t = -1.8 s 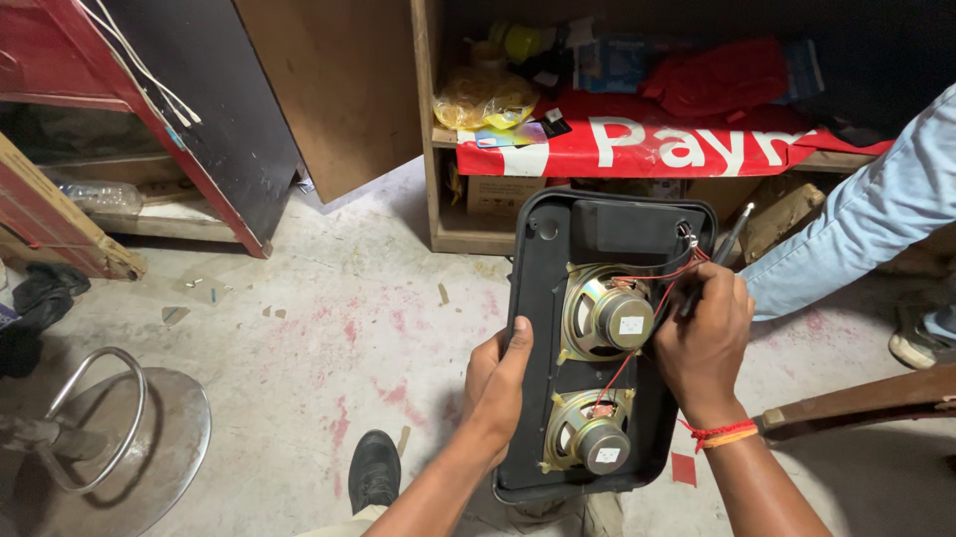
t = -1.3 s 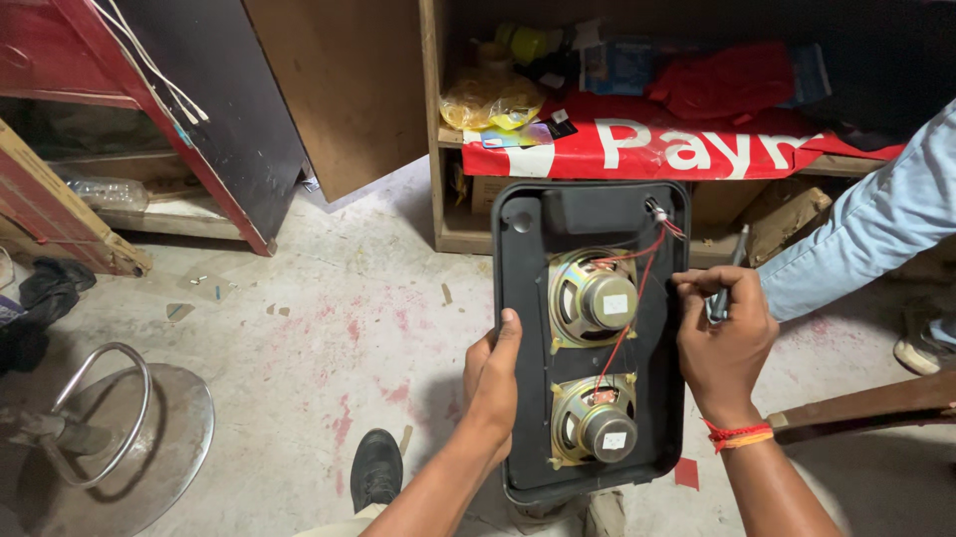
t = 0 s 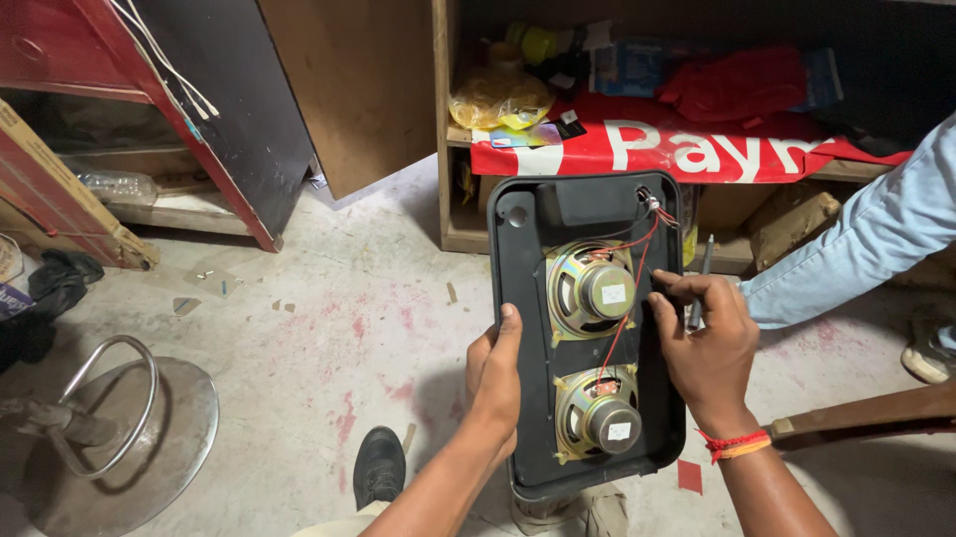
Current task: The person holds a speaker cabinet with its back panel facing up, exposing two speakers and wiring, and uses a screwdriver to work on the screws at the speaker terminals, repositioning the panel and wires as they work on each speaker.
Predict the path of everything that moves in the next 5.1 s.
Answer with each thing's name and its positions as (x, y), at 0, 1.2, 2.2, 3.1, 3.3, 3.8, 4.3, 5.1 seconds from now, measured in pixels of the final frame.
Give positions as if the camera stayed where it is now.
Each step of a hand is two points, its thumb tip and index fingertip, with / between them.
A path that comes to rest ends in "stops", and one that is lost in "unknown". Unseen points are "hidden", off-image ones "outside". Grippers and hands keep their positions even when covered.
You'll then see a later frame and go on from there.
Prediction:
black speaker panel with two drivers: (590, 334) (603, 353) (573, 335) (562, 316) (566, 316) (584, 326) (608, 351) (610, 361)
dark slim screwdriver: (701, 283) (734, 270) (758, 295) (733, 283) (692, 300) (681, 285) (676, 285) (671, 285)
left hand: (506, 309)/(539, 323) (527, 320)/(543, 363) (499, 304)/(520, 346) (486, 295)/(517, 302) (491, 299)/(521, 302) (515, 309)/(540, 338) (543, 320)/(556, 365) (559, 331)/(560, 373)
right hand: (657, 295)/(681, 292) (689, 285)/(715, 275) (709, 287)/(742, 278) (684, 284)/(704, 294) (678, 322)/(665, 321) (587, 322)/(612, 310) (603, 309)/(616, 295) (597, 306)/(612, 298)

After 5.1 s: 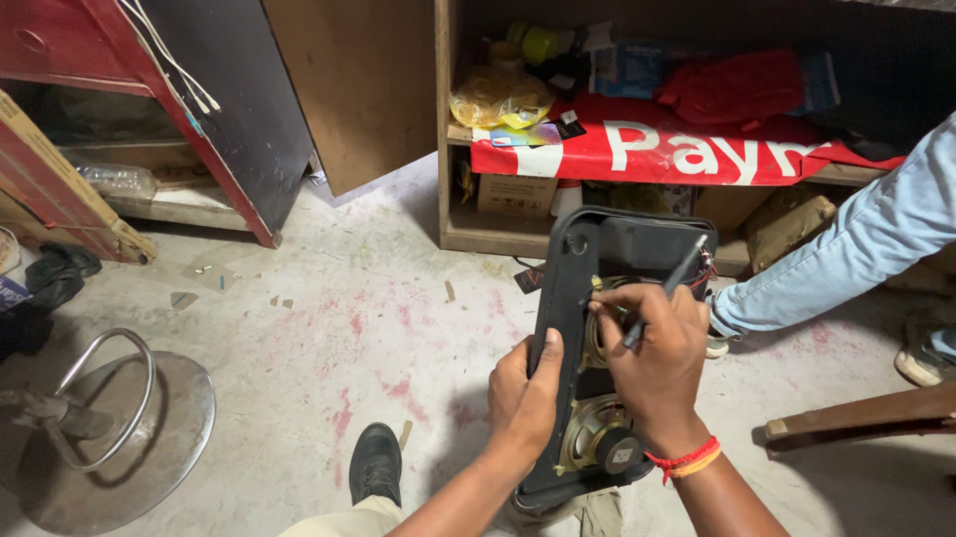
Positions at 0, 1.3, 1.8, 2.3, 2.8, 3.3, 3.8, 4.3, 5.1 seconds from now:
dark slim screwdriver: (668, 286) (719, 281) (651, 281) (650, 279) (664, 280) (661, 280) (663, 284) (664, 282) (676, 272)
right hand: (594, 306)/(609, 298) (629, 301)/(650, 290) (579, 310)/(599, 296) (597, 305)/(599, 286) (587, 302)/(608, 290) (588, 302)/(612, 300) (603, 302)/(613, 298) (606, 305)/(616, 301) (611, 290)/(622, 293)

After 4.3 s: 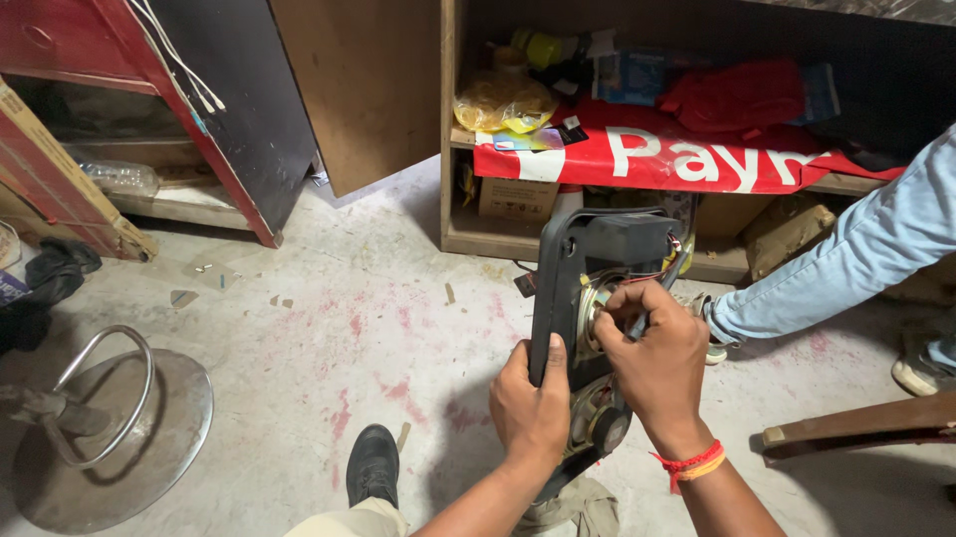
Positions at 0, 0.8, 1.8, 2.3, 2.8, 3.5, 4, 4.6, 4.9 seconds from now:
black speaker panel with two drivers: (593, 359) (596, 360) (552, 316) (555, 319) (553, 321) (570, 331) (538, 309) (516, 297) (519, 298)
dark slim screwdriver: (663, 288) (675, 278) (607, 338) (610, 338) (621, 306) (599, 320) (633, 296) (756, 311) (777, 296)
left hand: (557, 334)/(551, 367) (560, 336)/(553, 365) (510, 304)/(521, 328) (512, 304)/(523, 330) (510, 306)/(521, 333) (531, 315)/(534, 337) (490, 294)/(506, 321) (461, 282)/(481, 323) (465, 284)/(487, 316)
right hand: (605, 310)/(615, 306) (610, 295)/(622, 298) (566, 340)/(572, 332) (564, 350)/(569, 347) (575, 343)/(575, 332) (562, 338)/(565, 323) (589, 331)/(589, 322) (719, 296)/(720, 284) (713, 284)/(720, 281)

